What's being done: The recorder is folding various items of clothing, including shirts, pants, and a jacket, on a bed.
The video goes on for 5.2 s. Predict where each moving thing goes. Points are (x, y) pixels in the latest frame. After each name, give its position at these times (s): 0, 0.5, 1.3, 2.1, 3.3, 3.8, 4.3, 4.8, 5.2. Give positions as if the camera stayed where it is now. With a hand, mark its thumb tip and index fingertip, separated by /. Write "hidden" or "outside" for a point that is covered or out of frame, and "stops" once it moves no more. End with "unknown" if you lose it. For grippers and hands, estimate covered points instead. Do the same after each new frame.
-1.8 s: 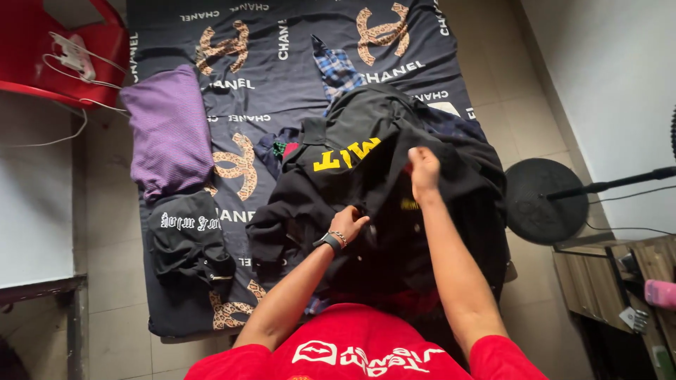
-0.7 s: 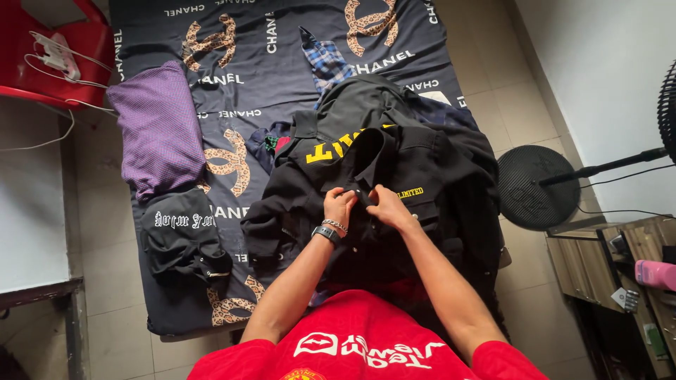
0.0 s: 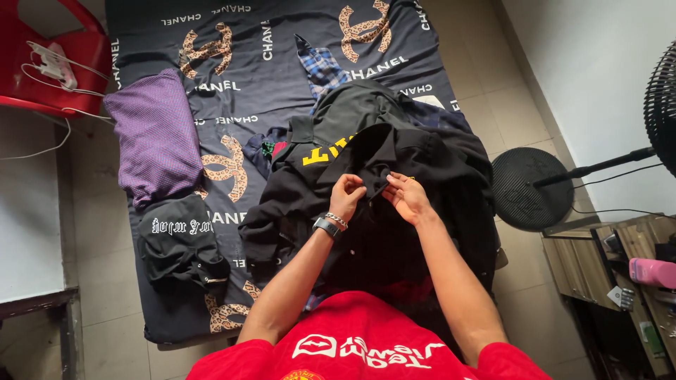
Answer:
left hand: (365, 189)/(359, 182) (355, 170)/(361, 161) (370, 178)/(371, 170) (364, 174)/(363, 164) (362, 175)/(362, 173) (358, 181)/(364, 177) (365, 184)/(368, 171) (362, 179)/(361, 174) (363, 181)/(362, 174)
right hand: (390, 177)/(388, 174) (389, 171)/(385, 168) (403, 164)/(397, 166) (374, 171)/(371, 171) (367, 177)/(369, 173) (367, 180)/(371, 172) (369, 185)/(370, 177) (370, 179)/(370, 177) (375, 177)/(378, 166)

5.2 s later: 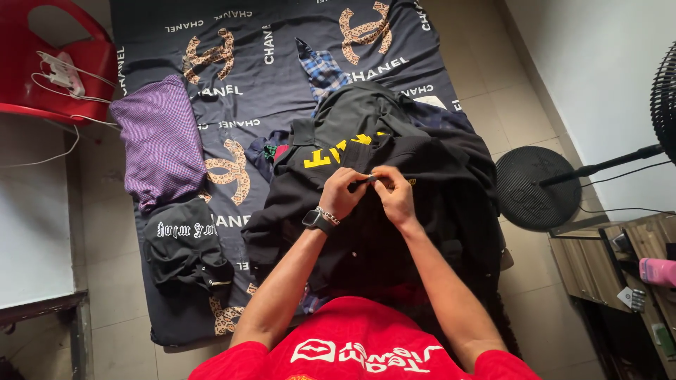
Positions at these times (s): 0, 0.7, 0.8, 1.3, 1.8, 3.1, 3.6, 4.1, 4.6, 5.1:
left hand: (365, 185)/(364, 178) (367, 184)/(368, 176) (369, 187)/(368, 179) (384, 227)/(387, 224) (355, 186)/(335, 171) (339, 186)/(331, 177) (322, 174)/(313, 179) (310, 170)/(307, 170) (317, 167)/(325, 172) (314, 170)/(309, 180)
right hand: (377, 180)/(380, 170) (376, 182)/(376, 180) (379, 181)/(373, 181) (367, 166)/(375, 166) (388, 171)/(385, 167) (383, 177)/(391, 165) (395, 180)/(396, 174) (384, 166)/(390, 163) (392, 158)/(405, 162) (389, 165)/(401, 167)

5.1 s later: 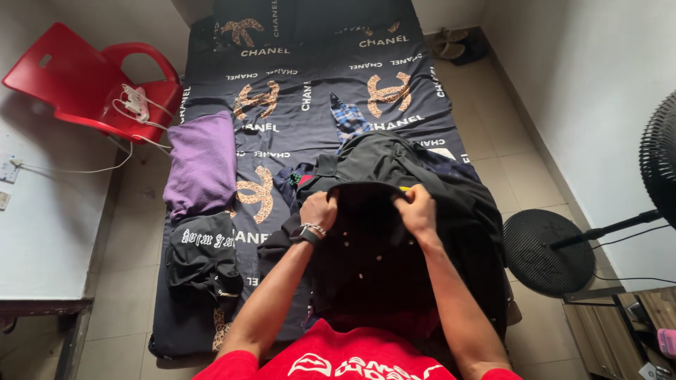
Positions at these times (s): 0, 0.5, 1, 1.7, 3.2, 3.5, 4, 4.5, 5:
black button-up shirt with yellow lettering: (378, 253) (379, 260) (381, 240) (388, 208) (377, 219) stops
left hand: (338, 192)/(332, 202) (345, 199)/(334, 197) (303, 180)/(304, 178) (323, 136)/(308, 113) (351, 260)/(354, 246) (349, 262)/(352, 248) (312, 183)/(342, 182) (356, 248)/(349, 243) (349, 242)/(347, 224)
right hand: (405, 194)/(416, 197) (414, 216)/(406, 210) (473, 187)/(468, 177) (440, 147)/(477, 113) (465, 235)/(479, 229) (501, 229)/(506, 228) (377, 253)/(370, 251) (380, 246)/(380, 248) (451, 187)/(450, 195)

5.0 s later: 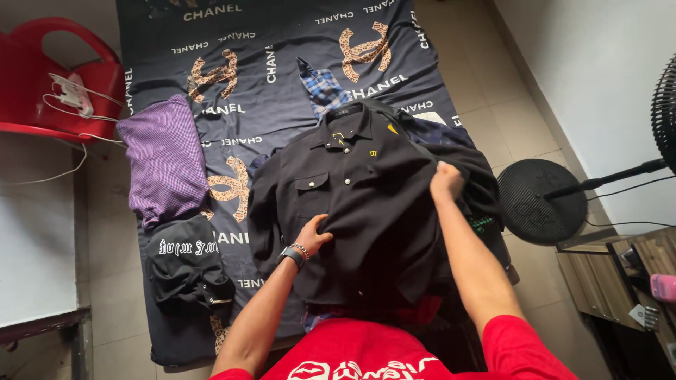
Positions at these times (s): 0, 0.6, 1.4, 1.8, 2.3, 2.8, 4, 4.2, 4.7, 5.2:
black button-up shirt with yellow lettering: (357, 206) (358, 201) (360, 203) (364, 203) (360, 201) (367, 212) (371, 205) (368, 206) (364, 211) (363, 218)
left hand: (332, 236)/(328, 216) (328, 239)/(317, 237) (274, 243)/(247, 244) (253, 225)/(243, 225) (357, 220)/(365, 214) (347, 229)/(346, 231) (308, 255)/(312, 259) (295, 256)/(312, 264) (288, 276)/(294, 278) (290, 286)/(296, 289)
right hand: (436, 162)/(436, 170) (391, 166)/(409, 145) (373, 189)/(388, 167) (377, 192)/(393, 170) (361, 223)/(368, 199) (380, 221)/(388, 214) (452, 242)/(452, 252) (432, 239)/(425, 238) (452, 264)/(443, 255) (438, 295)/(434, 284)

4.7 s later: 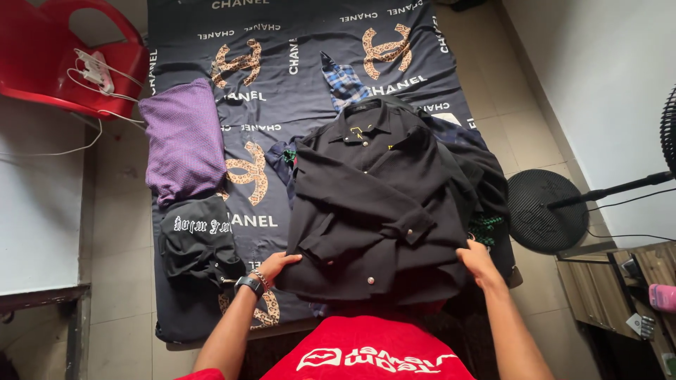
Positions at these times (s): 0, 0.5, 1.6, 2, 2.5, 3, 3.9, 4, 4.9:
black button-up shirt with yellow lettering: (376, 201) (375, 207) (365, 154) (365, 152) (368, 161) (380, 169) (334, 170) (330, 163) (326, 207)
left hand: (300, 256)/(306, 259) (302, 265)/(307, 269) (324, 199)/(311, 191) (302, 196)/(297, 206) (272, 187)/(278, 187) (308, 212)/(310, 215) (314, 193)/(311, 183) (318, 181)/(316, 164) (290, 226)/(312, 224)
right hand: (455, 254)/(447, 246) (442, 281)/(438, 272) (408, 182)/(419, 164) (432, 171)/(453, 170) (451, 168)/(457, 160) (460, 168)/(457, 167) (331, 208)/(330, 189) (352, 180)/(349, 168) (341, 208)/(335, 216)

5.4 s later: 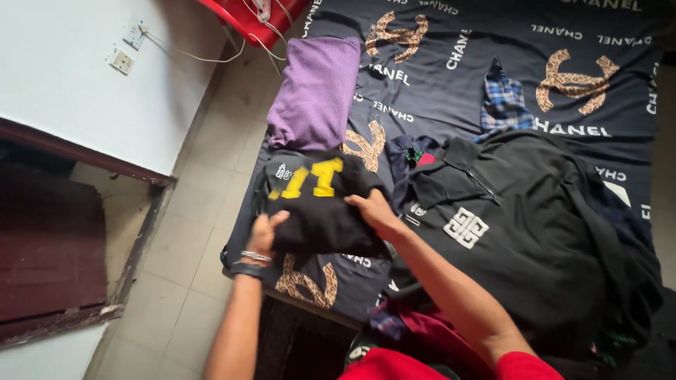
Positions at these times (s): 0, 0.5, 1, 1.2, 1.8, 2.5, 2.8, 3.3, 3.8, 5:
black button-up shirt with yellow lettering: (322, 203) (291, 193) (281, 199) (292, 191) stops
dark gray zip-collar top with white logo: (523, 232) (523, 232) (523, 232) (523, 232) (501, 228) (535, 231) (549, 228) (549, 225) (549, 234) (539, 230)
left hand: (284, 214)/(288, 214) (256, 217)/(234, 210) (268, 238)/(239, 228) (294, 222)/(281, 206) (414, 212)/(394, 213) (581, 220)/(602, 220) (588, 268)/(592, 262) (577, 267)/(585, 246) (598, 229)/(614, 220) (561, 162)/(576, 145)
right hand: (350, 197)/(356, 196) (309, 218)/(323, 208) (360, 233)/(364, 224) (433, 207)/(436, 203) (523, 237)/(532, 229) (527, 260)/(527, 257) outside/(627, 246) (626, 238)/(625, 235) (620, 252)/(604, 234) outside

